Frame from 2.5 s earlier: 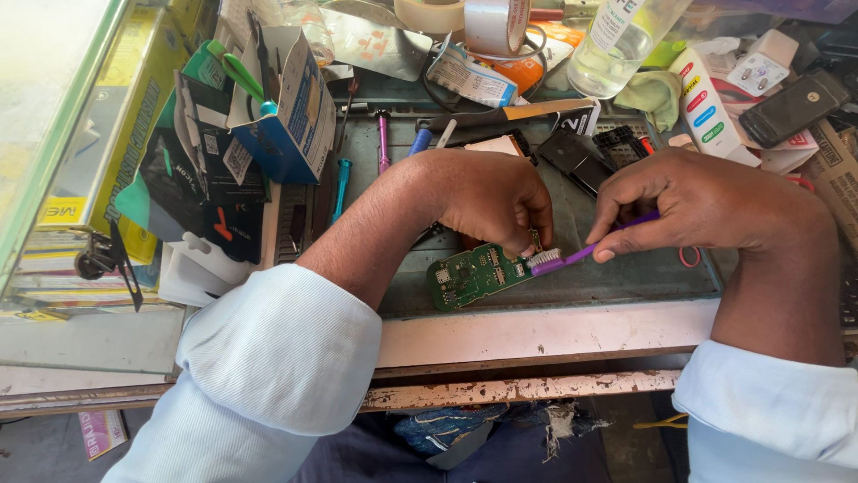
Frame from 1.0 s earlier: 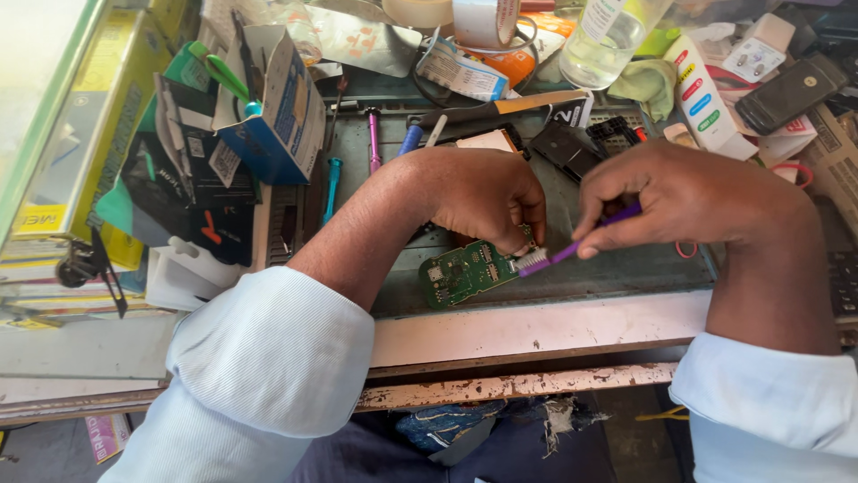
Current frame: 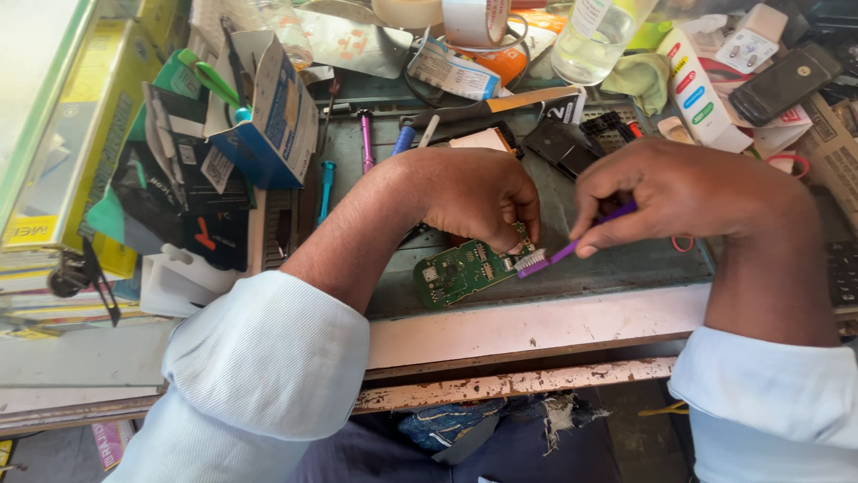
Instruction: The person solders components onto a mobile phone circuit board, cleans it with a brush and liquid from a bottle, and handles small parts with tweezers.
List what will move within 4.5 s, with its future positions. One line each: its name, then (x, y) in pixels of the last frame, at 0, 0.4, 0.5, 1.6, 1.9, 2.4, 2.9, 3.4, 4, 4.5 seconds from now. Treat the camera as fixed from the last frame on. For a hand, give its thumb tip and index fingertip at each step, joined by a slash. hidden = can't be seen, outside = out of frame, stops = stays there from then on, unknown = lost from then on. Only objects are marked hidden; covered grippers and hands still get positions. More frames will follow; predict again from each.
green phone circuit board: (473, 268) (472, 269) (471, 269) (473, 267) (474, 267) (534, 200) (556, 193) (557, 196) (559, 193) (548, 190)
purple toothbrush: (581, 240) (585, 231) (580, 237) (585, 226) (603, 207) (659, 140) (660, 138) (657, 143) (629, 147) (639, 150)
left hand: (512, 255)/(528, 241) (508, 254)/(525, 239) (510, 254)/(526, 241) (509, 253)/(528, 239) (511, 252)/(527, 240) (547, 165)/(558, 134) (561, 172)/(568, 144) (563, 176)/(576, 147) (567, 172)/(579, 138) (555, 159)/(566, 116)
right hand: (587, 251)/(582, 234) (588, 249)/(579, 232) (583, 250)/(579, 230) (586, 246)/(580, 230) (606, 234)/(596, 211) (594, 191)/(582, 179) (589, 196)/(604, 175) (592, 196)/(606, 178) (587, 179)/(603, 178) (581, 180)/(597, 180)

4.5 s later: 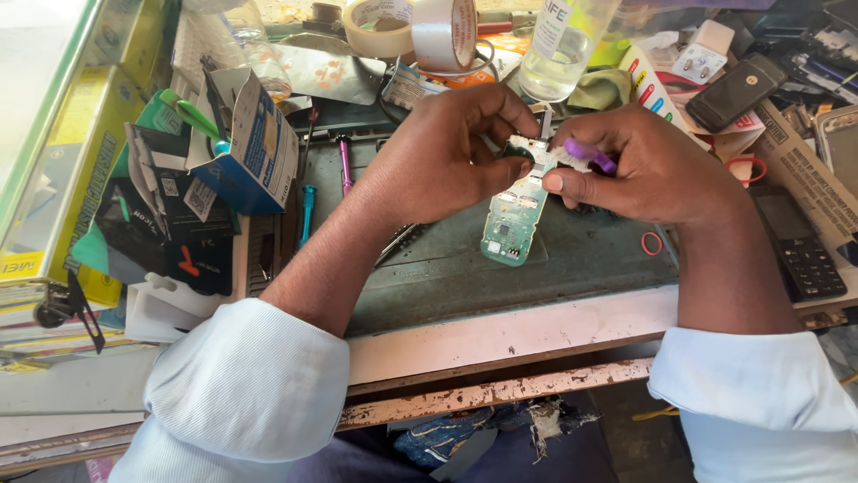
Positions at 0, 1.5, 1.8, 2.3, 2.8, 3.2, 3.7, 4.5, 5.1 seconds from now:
green phone circuit board: (519, 203) (482, 265) (490, 259) (492, 263) (469, 283) stops
purple toothbrush: (601, 161) (576, 115) (581, 172) (572, 206) (560, 231) (557, 231) stops
left hand: (522, 173)/(529, 133) (505, 284)/(475, 232) (488, 285)/(492, 234) (496, 296)/(503, 241) (470, 305)/(478, 256) (471, 307)/(474, 265) stops
right hand: (550, 192)/(565, 191) (581, 125)/(573, 113) (578, 190)/(565, 178) (589, 213)/(563, 208) (574, 239)/(554, 237) (567, 241)/(541, 246) (564, 247)/(543, 248) (559, 246)/(537, 245) (557, 242)/(537, 240)

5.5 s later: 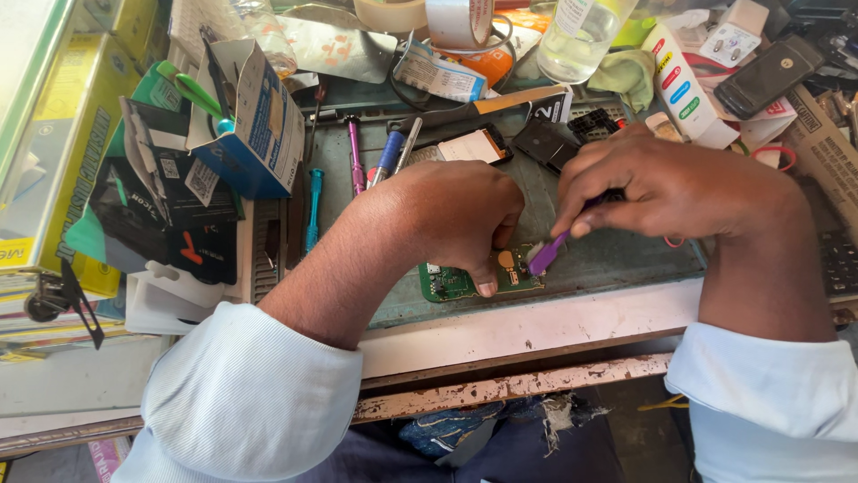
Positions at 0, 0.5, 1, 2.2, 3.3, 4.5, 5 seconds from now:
purple toothbrush: (572, 227) (605, 156) (633, 65) (521, 124) (505, 121) stops
metal tweezers: hidden hidden hidden (430, 201) (679, 236) (640, 274) (645, 275)
left hand: (482, 297)/(485, 250) (483, 296)/(486, 249) (504, 215)/(476, 191) (444, 201)/(429, 170) (516, 251)/(485, 228) (515, 262)/(483, 241) (515, 262)/(484, 241)
right hand: (576, 235)/(559, 231) (597, 168)/(581, 159) (629, 72)/(637, 54) (522, 126)/(519, 116) (612, 232)/(608, 232) (571, 263)/(593, 254) (573, 266)/(595, 259)

